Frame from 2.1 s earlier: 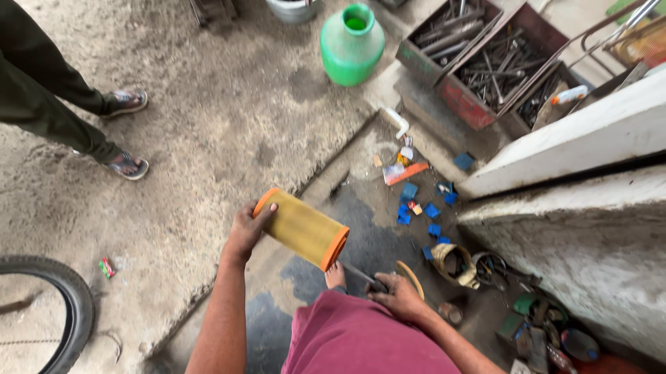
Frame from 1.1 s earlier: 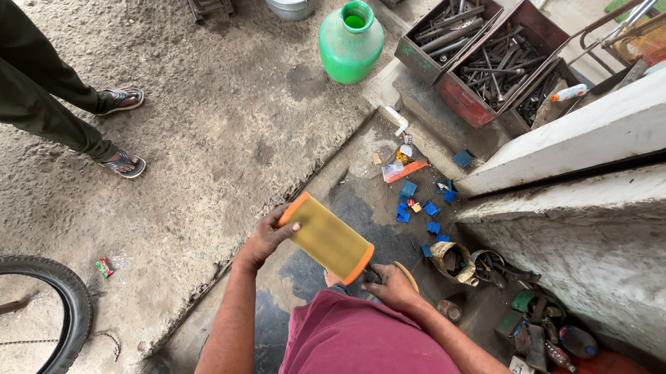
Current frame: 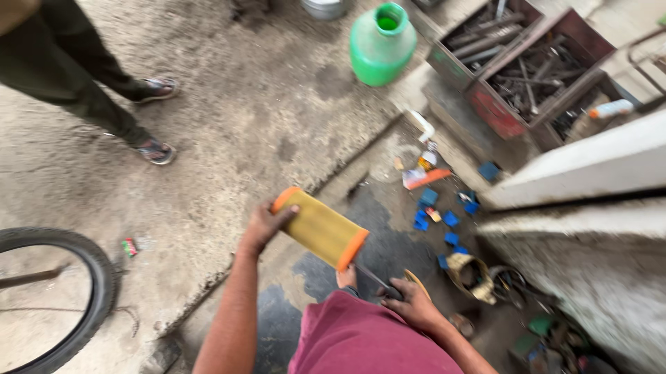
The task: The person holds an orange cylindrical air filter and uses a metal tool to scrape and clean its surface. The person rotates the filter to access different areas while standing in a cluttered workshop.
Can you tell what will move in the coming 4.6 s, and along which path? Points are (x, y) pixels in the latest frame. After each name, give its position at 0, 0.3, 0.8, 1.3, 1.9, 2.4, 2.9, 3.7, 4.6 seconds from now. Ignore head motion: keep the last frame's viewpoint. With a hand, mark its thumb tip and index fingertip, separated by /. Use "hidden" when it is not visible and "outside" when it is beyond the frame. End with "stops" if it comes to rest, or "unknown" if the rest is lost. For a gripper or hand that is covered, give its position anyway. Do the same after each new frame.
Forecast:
yellow cylindrical air filter with orange ends: (321, 229) (354, 250) (347, 238) (346, 233) (392, 265) (396, 262) (396, 258) (387, 254) (405, 263)
air blow gun with metal nozzle and yellow hose: (383, 285) (394, 285) (395, 285) (414, 286) (439, 293) (442, 295) (443, 298) stops
left hand: (300, 210)/(291, 204) (327, 235)/(326, 212) (326, 224)/(319, 212) (319, 211)/(309, 216) (369, 257)/(355, 235) (372, 242)/(357, 236) (375, 239)/(362, 230) (368, 230)/(357, 226) (382, 242)/(369, 237)
right hand: (386, 305)/(385, 297) (385, 295)/(386, 291) (391, 298)/(389, 290) (415, 305)/(414, 301) (439, 307)/(438, 302) (441, 309)/(441, 286) (444, 314)/(447, 289) (451, 322)/(450, 306) (442, 311)/(446, 306)

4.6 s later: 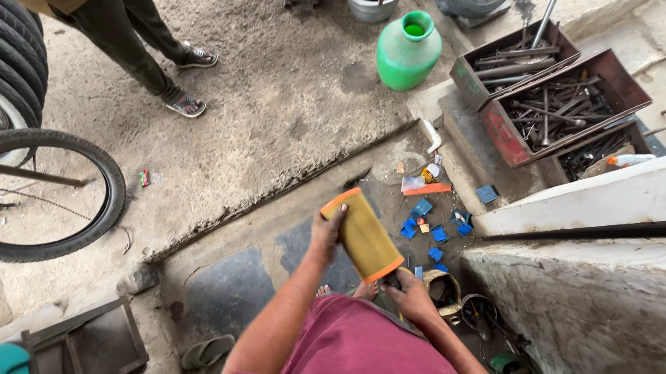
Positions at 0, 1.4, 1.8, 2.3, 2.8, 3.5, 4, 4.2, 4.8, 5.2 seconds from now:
yellow cylindrical air filter with orange ends: (363, 235) (319, 259) (319, 248) (320, 243) (313, 244) (304, 242) (301, 241) (305, 243) stops
air blow gun with metal nozzle and yellow hose: (391, 280) (373, 294) (373, 296) (374, 293) (370, 296) (367, 292) (368, 291) stops
left hand: (346, 209)/(338, 203) (290, 221)/(284, 237) (289, 216)/(291, 225) (300, 231)/(293, 224) (290, 236)/(291, 212) (280, 229)/(280, 220) (273, 224)/(273, 221) stops
right hand: (385, 287)/(391, 285) (367, 305)/(370, 290) (368, 304)/(370, 289) (369, 302)/(372, 289) (367, 306)/(369, 291) (366, 308)/(369, 295) stops

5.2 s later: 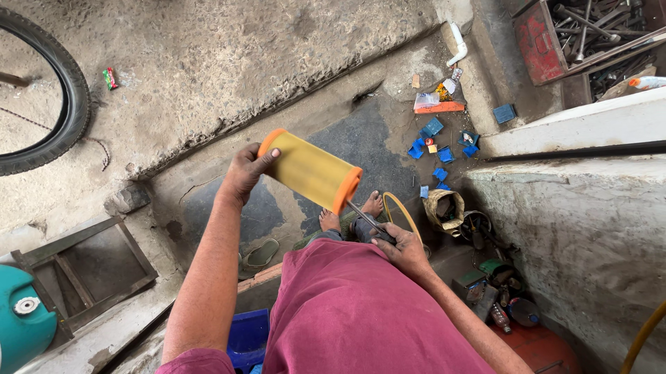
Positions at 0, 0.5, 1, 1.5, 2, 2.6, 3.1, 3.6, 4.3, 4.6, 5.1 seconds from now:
yellow cylindrical air filter with orange ends: (310, 171) (334, 194) (314, 172) (324, 175) (335, 191) (307, 175) (310, 176) (338, 192) (319, 171) (306, 167) (321, 175)
left hand: (277, 153)/(275, 152) (308, 183)/(309, 164) (285, 162)/(283, 151) (291, 160)/(289, 153) (306, 178)/(304, 167) (281, 156)/(276, 148) (270, 154)/(269, 155) (308, 184)/(307, 162) (294, 159)/(288, 148) (278, 146)/(274, 140) (292, 158)/(290, 146)
right hand: (372, 242)/(373, 232) (372, 238)/(375, 228) (371, 244)/(367, 230) (372, 241)/(375, 238) (369, 238)/(370, 228) (368, 246)/(371, 244) (374, 246)/(376, 245) (368, 238)/(367, 223) (370, 242)/(373, 241) stops

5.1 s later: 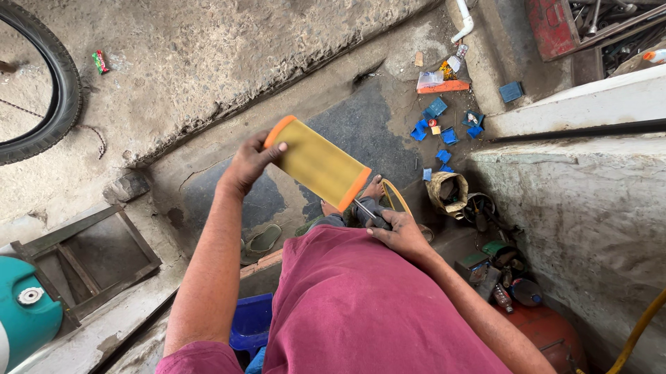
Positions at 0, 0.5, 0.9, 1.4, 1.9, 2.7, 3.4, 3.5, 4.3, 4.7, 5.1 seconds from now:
yellow cylindrical air filter with orange ends: (317, 163) (336, 174) (318, 158) (297, 154) (318, 164) (333, 169) (306, 153) (317, 154) (325, 152) (327, 166) (325, 167)
air blow gun with metal nozzle and yellow hose: (374, 216) (378, 219) (375, 215) (371, 212) (377, 212) (381, 214) (377, 212) (377, 208) (399, 190) (382, 231) (385, 189)
left hand: (286, 146)/(284, 134) (308, 161)/(307, 144) (289, 147)/(285, 134) (266, 129)/(263, 130) (289, 149)/(287, 141) (305, 168)/(302, 150) (278, 131)/(274, 127) (287, 135)/(280, 129) (339, 148)/(296, 110) (340, 159)/(310, 114) (327, 154)/(311, 117)
right hand: (369, 231)/(372, 229) (370, 226)/(370, 214) (369, 228)/(372, 227) (370, 227)/(371, 226) (373, 223)/(375, 218) (374, 223)/(380, 220) (374, 225)/(375, 222) (372, 221)/(376, 218) (404, 210)/(415, 203) (408, 208)/(413, 194) (399, 210)/(405, 198)

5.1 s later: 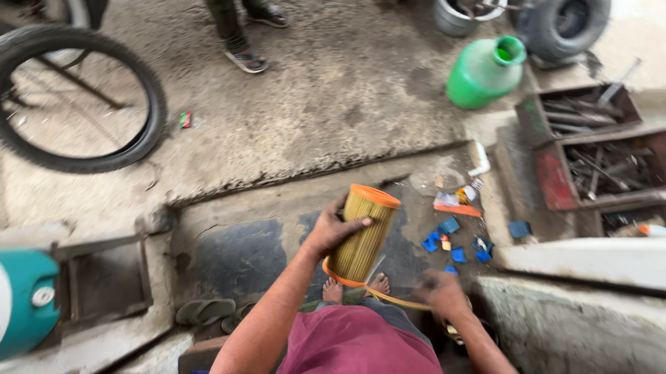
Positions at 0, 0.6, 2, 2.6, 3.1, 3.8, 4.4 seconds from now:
yellow cylindrical air filter with orange ends: (361, 236) (380, 238) (399, 240) (394, 232) (385, 236) (373, 228) (370, 235)
air blow gun with metal nozzle and yellow hose: (401, 274) (398, 298) (410, 283) (403, 299) (415, 268) (391, 307) (388, 296)
left hand: (368, 224)/(357, 194) (379, 221)/(380, 202) (394, 217)/(398, 205) (390, 206)/(398, 204) (381, 211)/(391, 203) (368, 207)/(382, 196) (368, 208)/(384, 198)
right hand: (411, 297)/(418, 288) (416, 300)/(424, 290) (421, 294)/(428, 282) (418, 299)/(422, 288) (414, 291)/(421, 291) (401, 301)/(408, 295) (401, 300)/(406, 297)

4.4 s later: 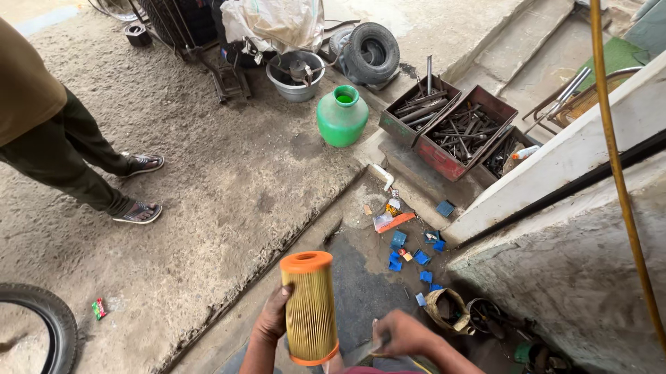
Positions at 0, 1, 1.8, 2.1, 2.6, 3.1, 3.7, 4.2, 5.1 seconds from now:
yellow cylindrical air filter with orange ends: (310, 308) (317, 313) (284, 315) (298, 314) (302, 313) (314, 316) (309, 319) (296, 312) (295, 315)
air blow gun with metal nozzle and yellow hose: (366, 349) (375, 342) (359, 329) (365, 326) (369, 351) (365, 362) (355, 354) (355, 348) (350, 345)
left hand: (290, 287)/(305, 268) (296, 283)/(314, 267) (254, 268)/(305, 260) (280, 277)/(312, 267) (297, 271)/(298, 254) (304, 276)/(306, 257) (286, 301)/(272, 283) (267, 297)/(266, 300) (270, 307)/(266, 304)
right hand: (378, 345)/(381, 338) (375, 340)/(386, 345) (365, 354)/(374, 346) (372, 351)/(380, 345) (369, 359)/(376, 347) (374, 359)/(379, 350) (354, 368)/(348, 355) (356, 362)/(362, 344) (353, 359)/(358, 347)

